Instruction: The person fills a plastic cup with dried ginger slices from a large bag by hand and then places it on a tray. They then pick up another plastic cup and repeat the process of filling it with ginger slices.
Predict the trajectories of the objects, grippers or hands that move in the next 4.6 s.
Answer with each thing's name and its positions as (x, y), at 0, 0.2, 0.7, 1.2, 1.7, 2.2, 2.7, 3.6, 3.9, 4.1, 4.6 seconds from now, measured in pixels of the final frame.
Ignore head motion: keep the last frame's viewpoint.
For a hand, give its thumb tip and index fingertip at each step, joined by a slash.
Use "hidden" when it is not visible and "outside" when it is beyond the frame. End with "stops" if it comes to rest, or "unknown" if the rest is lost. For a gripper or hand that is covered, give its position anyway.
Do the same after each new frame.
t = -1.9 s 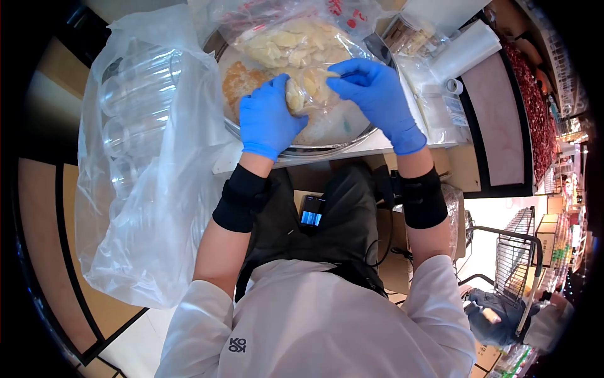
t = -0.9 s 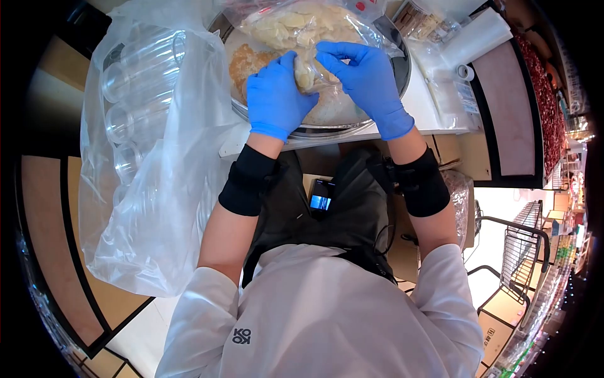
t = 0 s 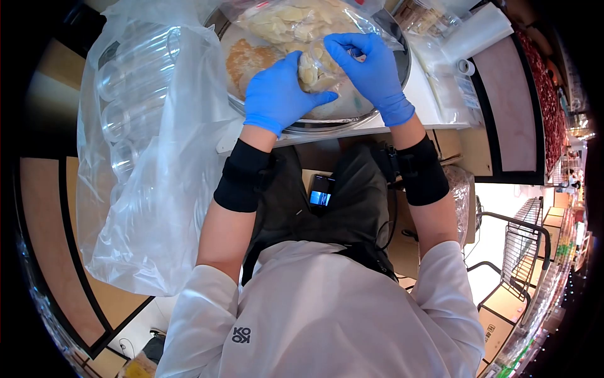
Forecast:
clear plastic cup of ginger slices: (317, 68) (315, 67) (307, 65) (309, 63) (313, 64) (312, 62) (315, 58) (300, 56) (313, 65) (320, 69) (322, 68)
left hand: (331, 93)/(300, 58) (322, 76)/(290, 53) (328, 160)/(321, 157) (315, 175)/(308, 162) (315, 173)/(307, 163) (320, 160)/(319, 157) (321, 175)/(319, 174) (325, 68)/(284, 35) (331, 80)/(297, 45) (336, 85)/(304, 46) (339, 85)/(307, 45)
right hand: (331, 46)/(331, 39) (337, 47)/(336, 40) (322, 57)/(322, 49) (324, 57)/(324, 50) (324, 57)/(325, 52) (323, 56)/(324, 51) (326, 56)/(325, 52) (342, 42)/(342, 22) (339, 34)/(342, 18) (340, 33)/(344, 14) (330, 32)/(341, 10)

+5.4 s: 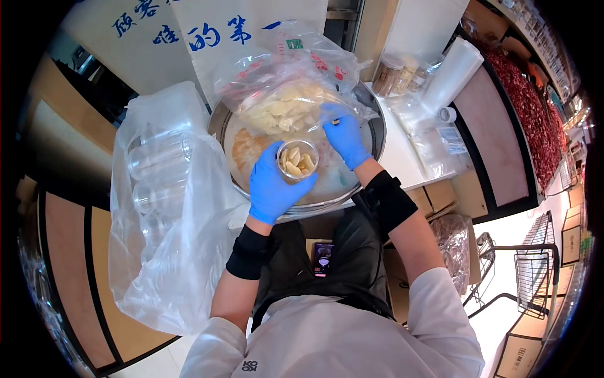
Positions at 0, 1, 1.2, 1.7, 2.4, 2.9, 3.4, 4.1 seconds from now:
dried ginger slice: hidden (348, 138) (339, 152) (315, 159) (306, 159) (306, 160) (298, 159) (298, 145)
left hand: (314, 172)/(283, 143) (308, 171)/(280, 143) (313, 177)/(283, 142) (315, 178)/(286, 136) (291, 168)/(293, 154) (291, 166)/(292, 156) (290, 166)/(289, 154) (287, 163)/(288, 156)
right hand: (317, 122)/(321, 100) (360, 138)/(362, 132) (358, 154)/(358, 146) (335, 155)/(333, 147) (317, 154)/(316, 146) (317, 156)/(316, 148) (302, 162)/(299, 148) (313, 131)/(314, 127)

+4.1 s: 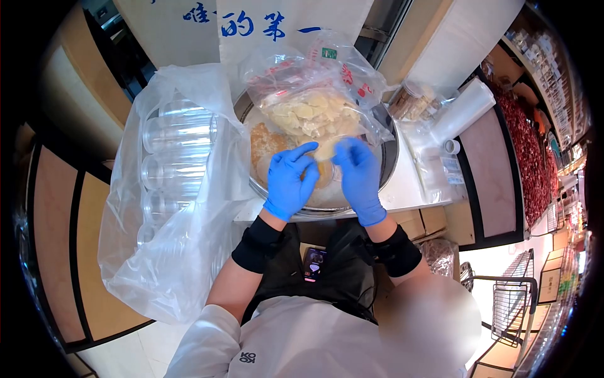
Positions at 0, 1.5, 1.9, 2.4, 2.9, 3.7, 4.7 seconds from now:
clear plastic cup of ginger slices: (319, 170) (314, 156) (311, 158) stops
dried ginger slice: (327, 150) (326, 130) (318, 147) (318, 149) (310, 152) hidden hidden
left hand: (312, 165)/(314, 159) (319, 126)/(314, 124) (305, 129)/(306, 129) (307, 141)/(305, 124) (297, 133)/(294, 125) (318, 172)/(298, 135) (318, 169)/(296, 136)
right hand: (344, 141)/(343, 137) (333, 130)/(332, 122) (325, 145)/(322, 141) (326, 147)/(325, 143) (316, 148)/(316, 147) (317, 163)/(312, 164) (299, 157)/(318, 164)

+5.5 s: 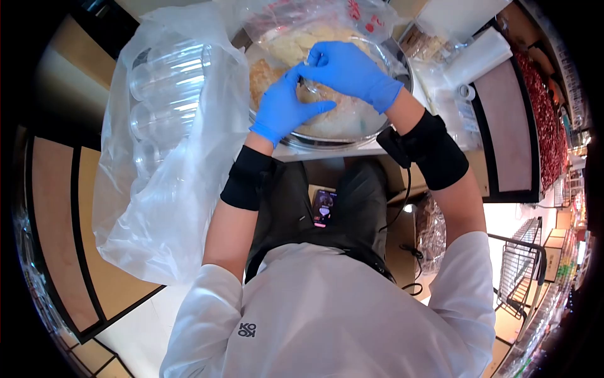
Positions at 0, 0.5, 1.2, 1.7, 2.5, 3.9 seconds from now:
left hand: (330, 103)/(309, 68) (334, 106)/(304, 61) (293, 75)/(285, 64) (369, 173)/(352, 173) (328, 195)/(325, 169) (334, 203)/(336, 191)
right hand: (305, 68)/(315, 65) (324, 66)/(329, 60) (327, 72)/(330, 77) (316, 74)/(330, 79) (314, 84)/(328, 88) (317, 84)/(331, 90)

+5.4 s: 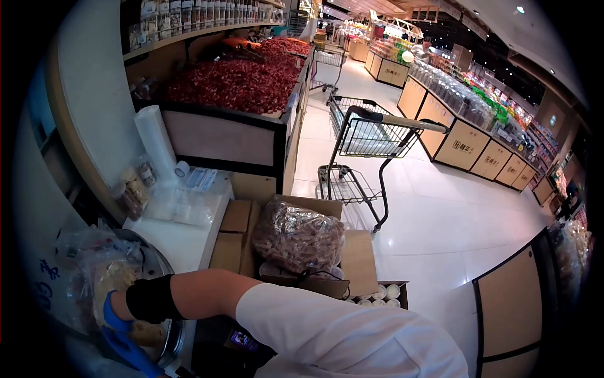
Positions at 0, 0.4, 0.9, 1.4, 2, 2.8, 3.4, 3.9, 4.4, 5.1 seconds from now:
clear plastic cup of ginger slices: hidden (134, 318) (134, 325) (137, 325) (136, 325) (136, 326) (136, 326) (139, 327) (145, 329) (140, 327)
left hand: (116, 329)/(101, 325) (149, 323)/(119, 312) (148, 329)/(122, 311) (152, 335)/(128, 314) stops
right hand: (120, 325)/(115, 321) (133, 312)/(118, 305) (138, 328)/(136, 328) (133, 322)/(133, 322) (129, 323)/(129, 323) (129, 336)/(133, 327) (131, 352)/(152, 326) (152, 346)/(155, 313) (177, 337)/(159, 322) (166, 319)/(151, 316)

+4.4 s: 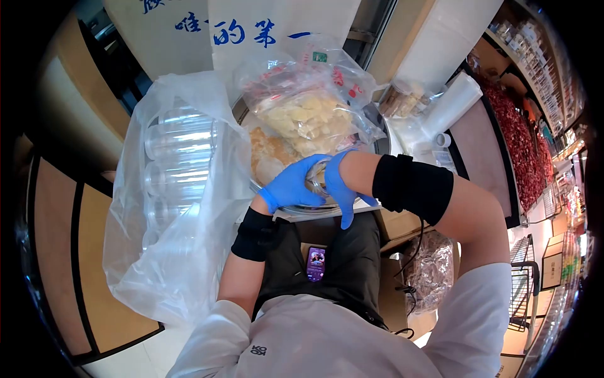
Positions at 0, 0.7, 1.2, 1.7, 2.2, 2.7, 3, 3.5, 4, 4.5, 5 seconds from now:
clear plastic cup of ginger slices: (321, 180) (320, 174) (308, 157) (309, 159) (314, 161) (312, 160) (305, 167) (296, 157) (310, 170) (308, 157) (318, 166)
left hand: (322, 198)/(329, 157) (322, 193)/(326, 154) (325, 172)/(304, 142) (327, 173)/(301, 143) (328, 177)/(304, 143) (327, 175)/(301, 142) (310, 156)/(290, 134) (312, 157)/(287, 130) (318, 164)/(307, 138) (320, 172)/(302, 132) (326, 187)/(317, 146)
right hand: (354, 229)/(337, 193) (351, 203)/(330, 179) (356, 149)/(354, 147) (334, 141)/(335, 135) (351, 145)/(347, 133) (351, 132)/(348, 134) (342, 142)/(338, 130) (338, 141)/(336, 123) (338, 142)/(337, 122) (337, 136)/(337, 127) (374, 134)/(374, 129)

